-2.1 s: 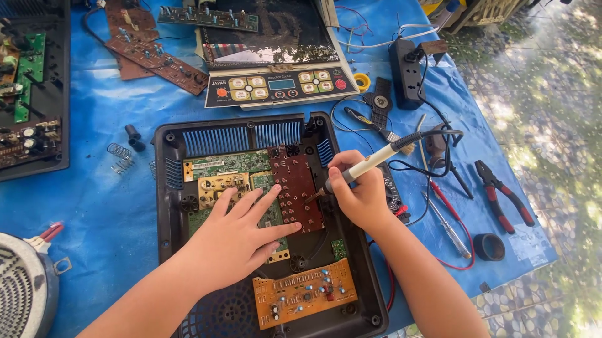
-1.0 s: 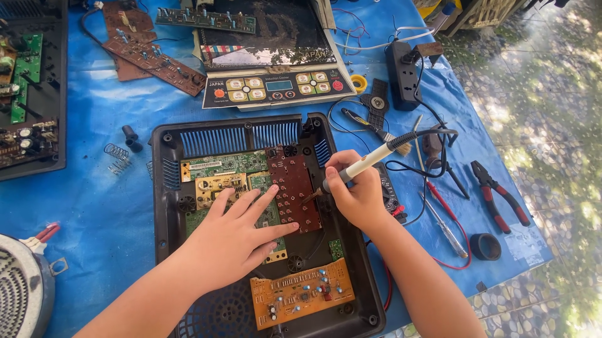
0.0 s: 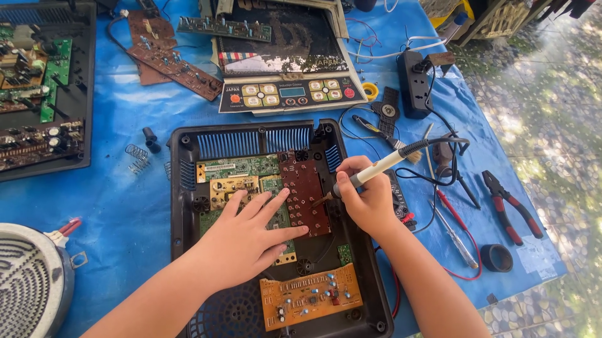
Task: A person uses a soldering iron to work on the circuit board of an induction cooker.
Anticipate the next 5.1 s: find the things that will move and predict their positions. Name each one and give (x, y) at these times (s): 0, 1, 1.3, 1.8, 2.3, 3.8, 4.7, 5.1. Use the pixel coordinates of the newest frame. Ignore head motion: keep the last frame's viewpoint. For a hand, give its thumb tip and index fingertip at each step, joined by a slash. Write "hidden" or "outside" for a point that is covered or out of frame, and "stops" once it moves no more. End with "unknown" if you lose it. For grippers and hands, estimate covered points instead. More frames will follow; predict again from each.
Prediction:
right hand: (341, 174)/(339, 174) (342, 174)/(339, 174) (341, 175)/(339, 174) (341, 173)/(340, 173) (346, 172)/(348, 159) stops

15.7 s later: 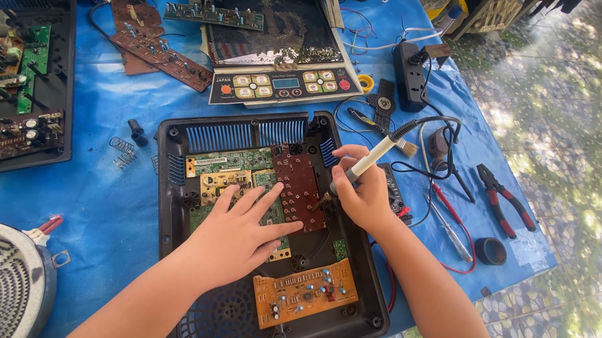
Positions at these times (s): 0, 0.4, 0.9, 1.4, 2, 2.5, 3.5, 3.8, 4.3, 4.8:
white-handled soldering iron: (368, 161) (366, 162) (366, 163) (367, 163) (358, 168) (359, 168) (382, 183) (376, 185) stops
left hand: (281, 243)/(302, 221) (280, 244)/(302, 221) (280, 244)/(302, 221) (280, 244)/(302, 221) (280, 245)/(284, 200) (277, 243)/(282, 205) (279, 245)/(286, 200) stops
right hand: (336, 169)/(334, 156) (337, 169)/(334, 157) (337, 171)/(334, 159) (339, 171)/(335, 159) (323, 178)/(323, 163) (322, 177)/(322, 167) (352, 197)/(346, 189) (347, 198)/(341, 190) stops

